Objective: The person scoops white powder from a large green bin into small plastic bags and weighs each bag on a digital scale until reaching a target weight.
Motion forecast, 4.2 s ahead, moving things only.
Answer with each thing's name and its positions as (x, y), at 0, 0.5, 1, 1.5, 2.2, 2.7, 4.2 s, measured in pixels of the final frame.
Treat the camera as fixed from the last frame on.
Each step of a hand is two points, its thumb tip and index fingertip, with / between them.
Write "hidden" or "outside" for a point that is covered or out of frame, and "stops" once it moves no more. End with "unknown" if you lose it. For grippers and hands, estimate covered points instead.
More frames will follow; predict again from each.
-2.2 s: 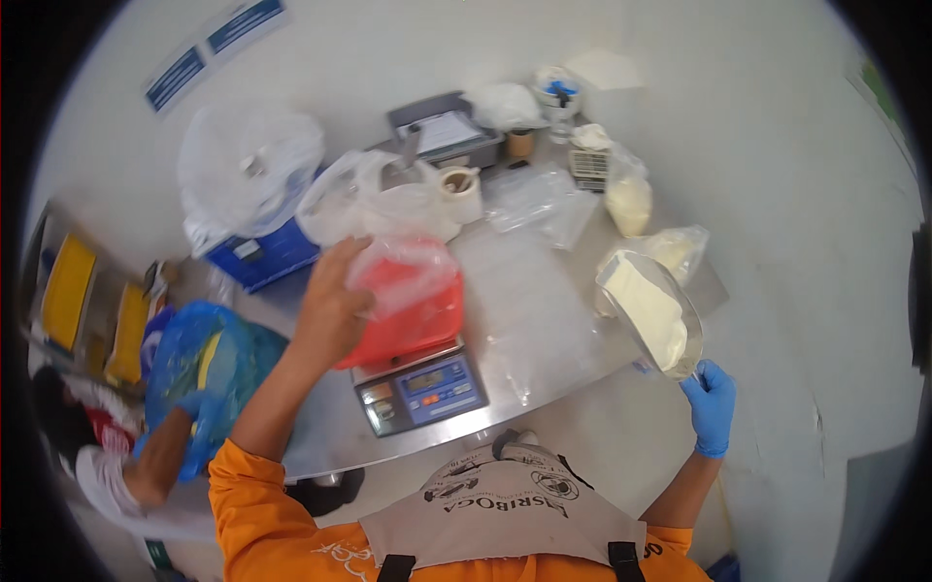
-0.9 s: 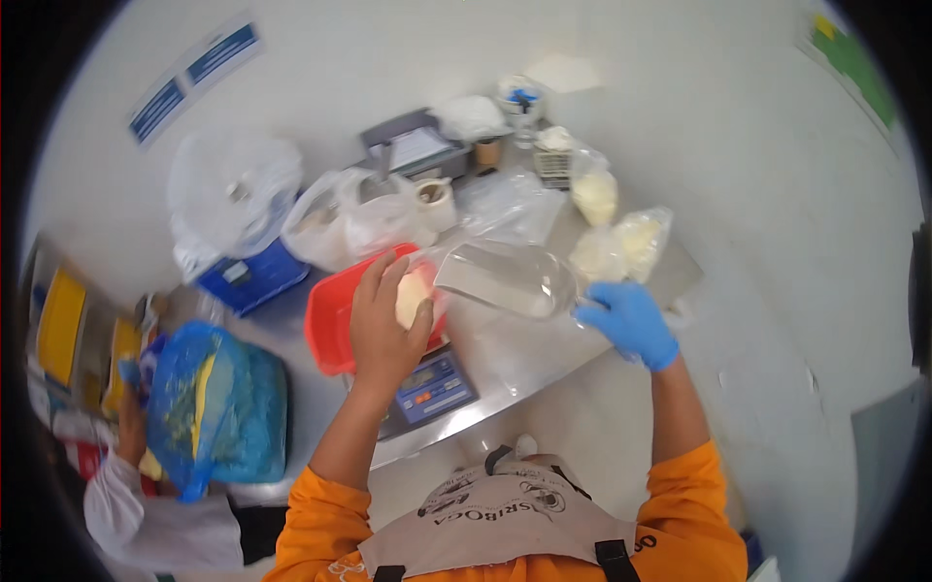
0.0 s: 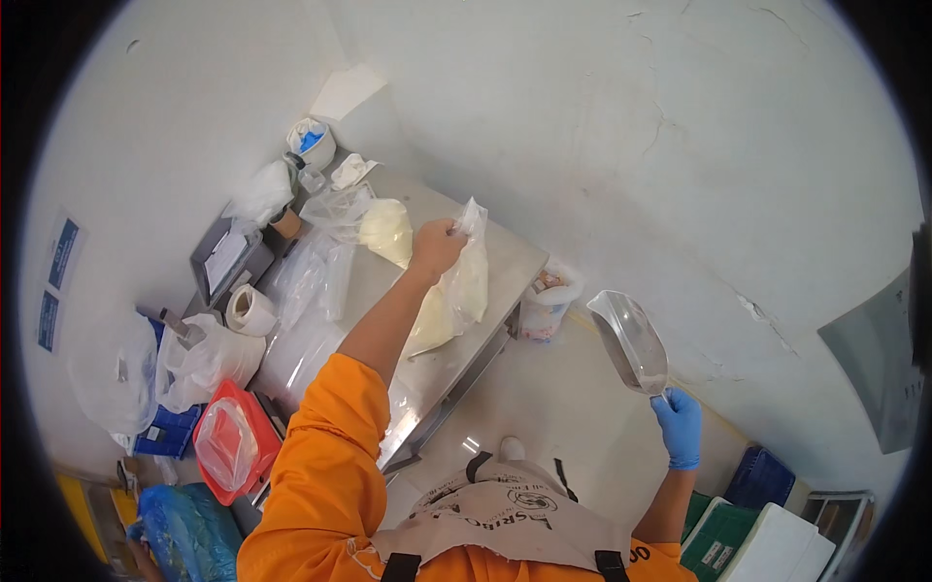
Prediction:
metal scoop: (631, 343) (634, 344) (603, 326) (610, 336) (599, 446) hidden hidden
small clear bag of powder: (469, 274) (498, 239) (494, 231) stops
small clear bag of powder: (431, 317) (431, 317) (454, 290) (462, 284) (453, 285) stops
left hand: (464, 239)/(462, 236) (467, 219)/(468, 208) (433, 219)/(418, 205) (452, 316)/(433, 301) (497, 461)/(501, 456) (488, 528)/(482, 527) outside
right hand: (655, 399)/(661, 413) (657, 400)/(663, 414) (634, 380)/(642, 390) (639, 389)/(646, 401) (615, 519)/(619, 505) unknown

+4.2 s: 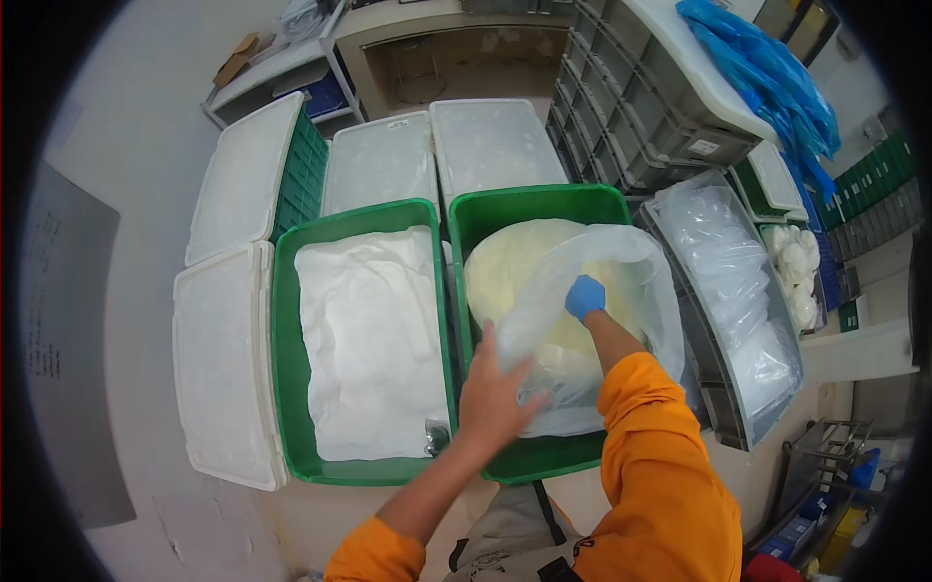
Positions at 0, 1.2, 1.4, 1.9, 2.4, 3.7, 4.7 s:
metal scoop: hidden (382, 534) outside outside hidden (352, 552) (527, 302)
left hand: (529, 397)/(524, 359) outside outside unknown
right hand: (566, 286)/(572, 286) (467, 554)/(480, 538) outside outside unknown

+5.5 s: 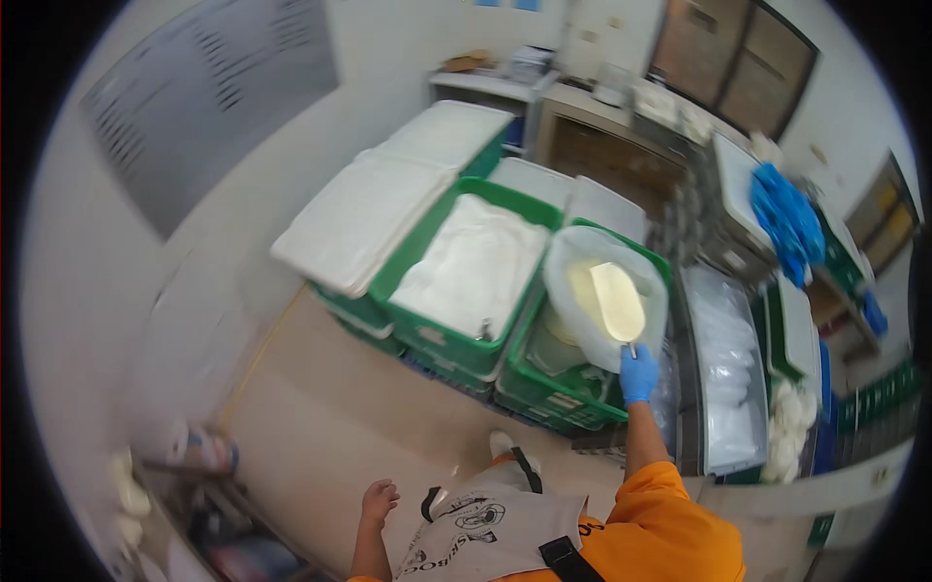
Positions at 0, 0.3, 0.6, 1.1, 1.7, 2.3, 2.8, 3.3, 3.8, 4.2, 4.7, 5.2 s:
metal scoop: (617, 301) (444, 303) (215, 486) hidden outside hidden hidden hidden outside outside hidden hidden
left hand: (394, 487)/(392, 483) (353, 569)/(355, 569) outside outside outside outside outside outside unknown
right hand: (625, 347)/(630, 350) (492, 350)/(506, 352) (251, 483)/(260, 474) outside (151, 574)/(148, 563) unknown

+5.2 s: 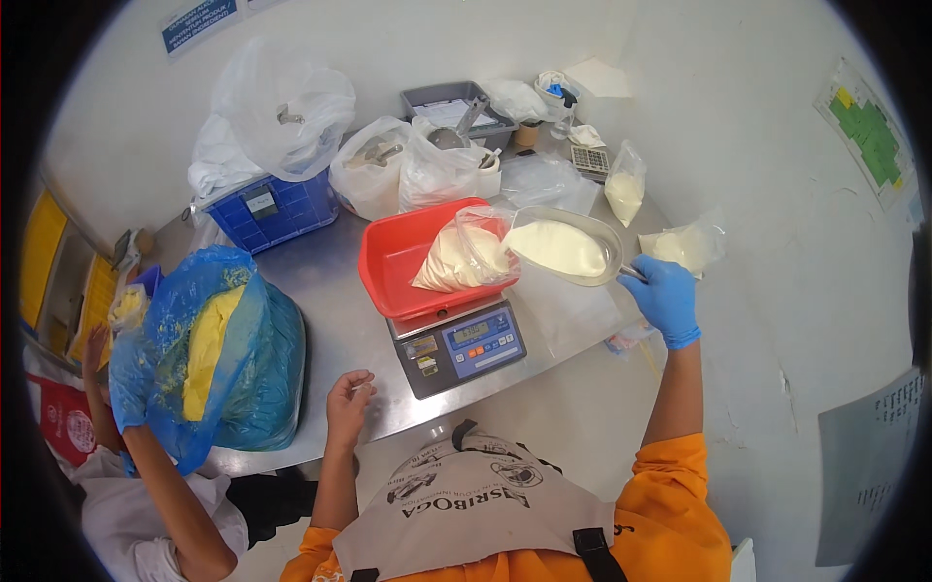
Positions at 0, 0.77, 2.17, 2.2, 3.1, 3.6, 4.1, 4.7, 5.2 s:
metal scoop: (564, 246) (637, 254) (714, 341) (712, 341) (698, 390) (668, 536) outside outside outside
small clear bag of powder: (467, 253) (490, 250) (616, 206) stops
small clear bag of powder: hidden hidden hidden hidden (648, 341) (652, 523) outside outside outside
left hand: (365, 385)/(365, 375) (460, 239)/(460, 211) (579, 225)/(574, 218) (573, 227)/(567, 221) (614, 354)/(637, 316) (626, 524)/(660, 501) outside outside outside
right hand: (621, 277)/(635, 274) (669, 313)/(671, 320) (724, 384)/(726, 392) (723, 384)/(725, 392) (714, 443)/(717, 446) (680, 562)/(680, 564) outside outside outside

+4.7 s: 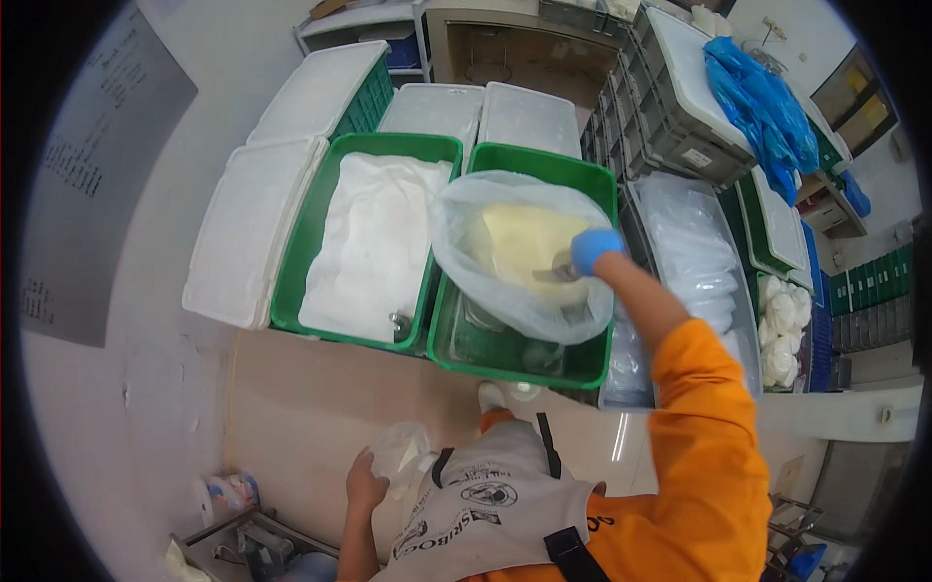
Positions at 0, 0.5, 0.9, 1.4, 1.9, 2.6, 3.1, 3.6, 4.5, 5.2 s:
metal scoop: (556, 268) (544, 247) (548, 241) (563, 259) (483, 299) (553, 242) (529, 281) (537, 247) (443, 284) (222, 558)
small clear bag of powder: (399, 454) (368, 451) (368, 417) (444, 313) (451, 298) (429, 324) (428, 347) (427, 341) (305, 541) outside
left hand: (382, 478)/(370, 452) (364, 486)/(345, 456) (339, 455)/(326, 420) (430, 338)/(416, 290) (438, 337)/(417, 284) (411, 360)/(397, 311) (413, 372)/(398, 324) (412, 366)/(390, 318) outside/(267, 571) unknown
right hand: (579, 266)/(583, 259) (553, 250)/(558, 253) (551, 259)/(557, 263) (597, 301)/(604, 299) (542, 298)/(547, 287) (593, 247)/(609, 241) (541, 287)/(551, 293) (543, 267)/(550, 272) (500, 331)/(514, 324) (227, 546)/(224, 540)

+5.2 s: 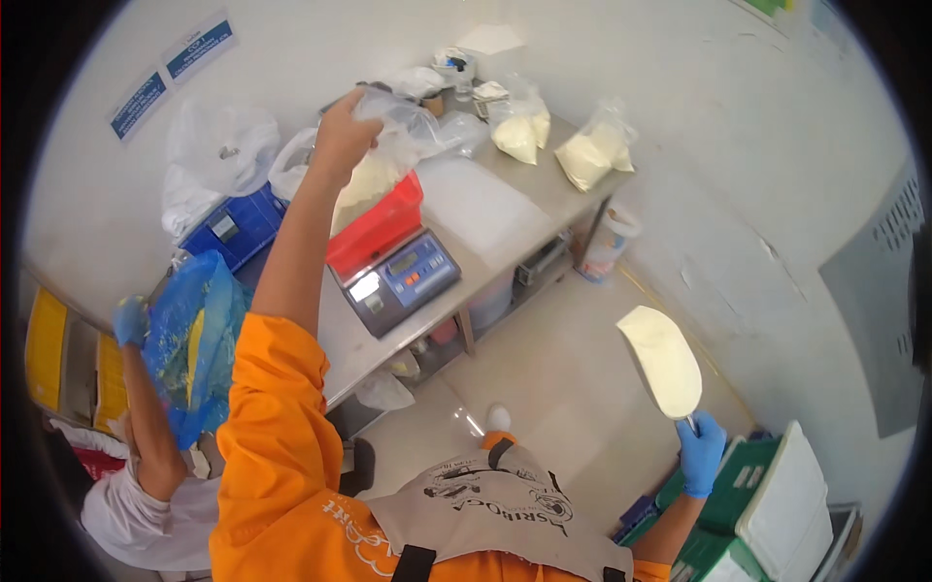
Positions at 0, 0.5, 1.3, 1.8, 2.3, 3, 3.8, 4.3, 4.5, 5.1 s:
metal scoop: (661, 362) (479, 189) (430, 160) (437, 154) (438, 162) (451, 167) (448, 162) (448, 169) (440, 156) (621, 192)
small clear bag of powder: (379, 163) (388, 202) (390, 193) (388, 198) (388, 198) (388, 198) (388, 180) (377, 176) (377, 176) (383, 128)
left hand: (369, 129)/(357, 97) (370, 219)/(361, 179) (367, 200)/(345, 168) (336, 202)/(315, 182) (355, 220)/(337, 194) (345, 217)/(337, 185) (374, 184)/(397, 166) (342, 149)/(340, 116) (328, 146)/(314, 123) (379, 82)/(364, 62)
right hand: (679, 421)/(687, 426) (541, 210)/(550, 206) (484, 150)/(496, 144) (499, 147)/(507, 142) (496, 171)/(506, 169) (509, 178)/(520, 177) (507, 173)/(521, 171) (504, 190)/(514, 192) (503, 179)/(508, 180) (660, 240)/(666, 247)

